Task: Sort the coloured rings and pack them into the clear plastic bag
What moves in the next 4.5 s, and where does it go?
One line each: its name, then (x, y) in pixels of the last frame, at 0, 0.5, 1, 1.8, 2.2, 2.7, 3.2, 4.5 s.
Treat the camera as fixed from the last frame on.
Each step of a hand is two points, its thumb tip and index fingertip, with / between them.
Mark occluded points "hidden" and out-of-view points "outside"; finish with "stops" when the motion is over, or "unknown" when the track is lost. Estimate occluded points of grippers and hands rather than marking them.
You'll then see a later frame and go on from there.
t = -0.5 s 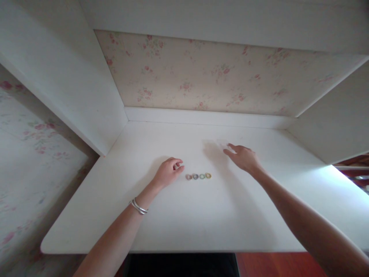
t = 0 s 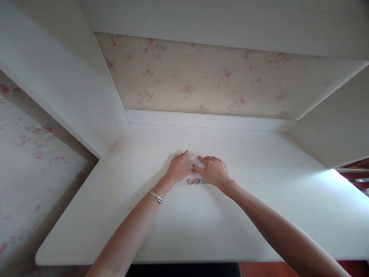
clear plastic lid: (194, 158) (195, 159) (227, 159) (245, 169) stops
left hand: (196, 171)/(189, 152) (196, 172)/(190, 150) (194, 172)/(191, 153) (187, 171)/(189, 158) (194, 169)/(193, 160) (198, 167)/(197, 165) (190, 177)/(191, 175) (193, 185)/(195, 181)
right hand: (196, 165)/(198, 160) (201, 164)/(201, 160) (236, 160)/(231, 163) (256, 175)/(253, 174) (252, 185)/(249, 182) (245, 186)/(239, 184) (242, 189)/(235, 187) (234, 179)/(229, 177)

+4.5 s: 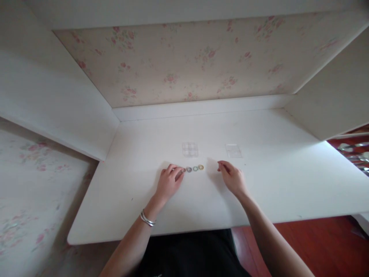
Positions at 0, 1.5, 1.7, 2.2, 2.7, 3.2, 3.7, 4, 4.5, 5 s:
small pinkish ring: (183, 170) (183, 170) (184, 170) (185, 152) (187, 150) (187, 150) (187, 150) (187, 150) hidden hidden
small pinkish ring: hidden hidden hidden (183, 170) (183, 170) (182, 170) (181, 171) (185, 163) (189, 149) hidden
left hand: (183, 175)/(185, 171) (184, 174)/(186, 173) (182, 173)/(184, 171) (184, 153)/(185, 152) (174, 157)/(176, 157) (167, 167)/(170, 167) (167, 166)/(170, 167) (168, 167)/(171, 167) (168, 168)/(171, 168) (179, 174)/(182, 172)
right hand: (220, 165)/(217, 163) (215, 159)/(212, 159) (216, 163)/(213, 163) (215, 163)/(211, 163) (212, 165)/(207, 165) (184, 175)/(182, 172) (184, 173)/(182, 173) (187, 164)/(185, 164) (191, 148)/(190, 150) (213, 162)/(211, 162)

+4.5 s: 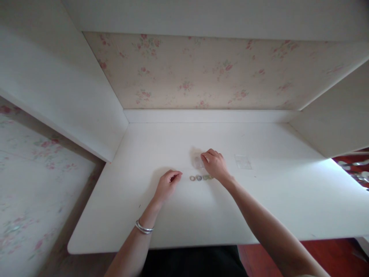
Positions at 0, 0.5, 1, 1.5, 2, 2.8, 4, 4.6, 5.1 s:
small pinkish ring: (193, 178) (193, 178) (195, 178) (195, 169) (199, 156) hidden hidden hidden hidden
small pinkish ring: hidden hidden hidden (195, 179) (195, 179) (194, 178) (201, 155) hidden hidden
small pinkish ring: hidden hidden hidden hidden hidden hidden (193, 180) (190, 174) (199, 156)
left hand: (181, 175)/(183, 175) (191, 182)/(194, 180) (195, 180)/(197, 180) (197, 169)/(196, 170) (198, 154)/(198, 153) (184, 172)/(184, 172) (191, 185)/(194, 182) (190, 176)/(190, 176) (198, 156)/(198, 156)
right hand: (204, 156)/(202, 157) (227, 172)/(223, 172) (227, 172)/(224, 172) (228, 172)/(224, 172) (230, 172)/(225, 172) (199, 183)/(195, 181) (204, 154)/(202, 155) (222, 178)/(217, 177) (221, 182)/(216, 181)

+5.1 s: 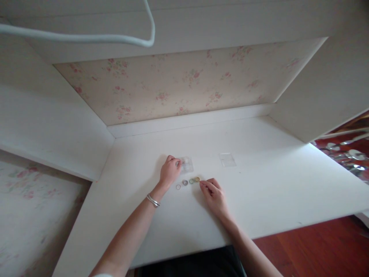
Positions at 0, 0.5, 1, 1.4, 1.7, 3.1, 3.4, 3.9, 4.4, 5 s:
small pinkish ring: (178, 187) (178, 187) (177, 188) (180, 180) (183, 163) hidden hidden hidden hidden hidden
small blue-grey ring: (185, 182) (185, 182) (185, 182) (185, 182) (185, 182) (185, 182) (186, 183) (185, 180) (183, 171) (182, 171)
left hand: (180, 162)/(181, 162) (167, 181)/(169, 180) (169, 184)/(171, 184) (169, 185)/(172, 184) (169, 185)/(172, 185) (185, 189)/(187, 185) (186, 188)/(188, 185) (185, 183)/(187, 181) (182, 176)/(182, 172) (174, 186)/(177, 186)
right hand: (203, 185)/(199, 184) (183, 195)/(180, 193) (181, 190)/(180, 193) (182, 181)/(181, 183) (184, 163)/(183, 164) (205, 179)/(203, 178) (205, 179)/(203, 179) (205, 179)/(203, 179) (205, 182)/(201, 181) (187, 187)/(185, 188)

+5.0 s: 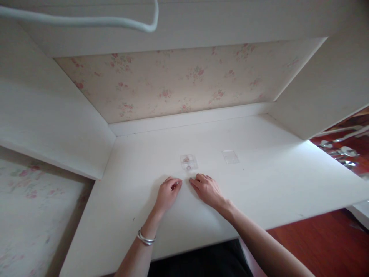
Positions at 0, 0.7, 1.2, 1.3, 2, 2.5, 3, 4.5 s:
small blue-grey ring: hidden hidden (190, 181) (190, 181) (192, 180) (191, 179) (188, 164) hidden
small blue-grey ring: hidden hidden hidden hidden hidden hidden (192, 181) (186, 167)
left hand: (181, 182)/(183, 183) (181, 184)/(184, 185) (181, 185)/(184, 185) (182, 185)/(185, 185) (193, 185)/(194, 184) (191, 179)/(192, 179) (187, 166)/(188, 164) (180, 183)/(184, 183)
right hand: (193, 183)/(191, 184) (194, 177)/(189, 176) (197, 173)/(194, 172) (200, 177)/(197, 176) (204, 184)/(200, 183) (205, 183)/(201, 182) (207, 183)/(202, 182) (189, 168)/(187, 170)

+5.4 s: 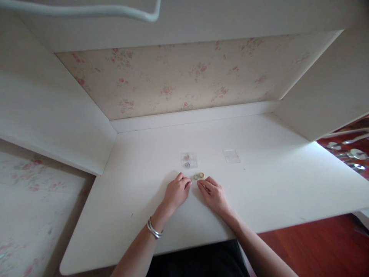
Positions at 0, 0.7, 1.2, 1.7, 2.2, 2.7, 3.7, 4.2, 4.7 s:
small blue-grey ring: (191, 181) (189, 163) hidden hidden hidden hidden hidden hidden hidden
small blue-grey ring: hidden (190, 182) (190, 182) (190, 183) (189, 177) (189, 160) hidden hidden hidden
left hand: (191, 183)/(192, 184) (187, 162)/(189, 162) (177, 177)/(179, 177) (177, 179)/(179, 179) (176, 180)/(179, 180) (175, 180)/(179, 180) (197, 182)/(199, 180) (196, 179)/(198, 180) (195, 174)/(196, 175)
right hand: (200, 185)/(196, 185) (202, 184)/(198, 184) (193, 185)/(191, 185) (192, 184)/(192, 186) (191, 176)/(191, 178) (191, 161)/(190, 162) (209, 174)/(206, 174) stops

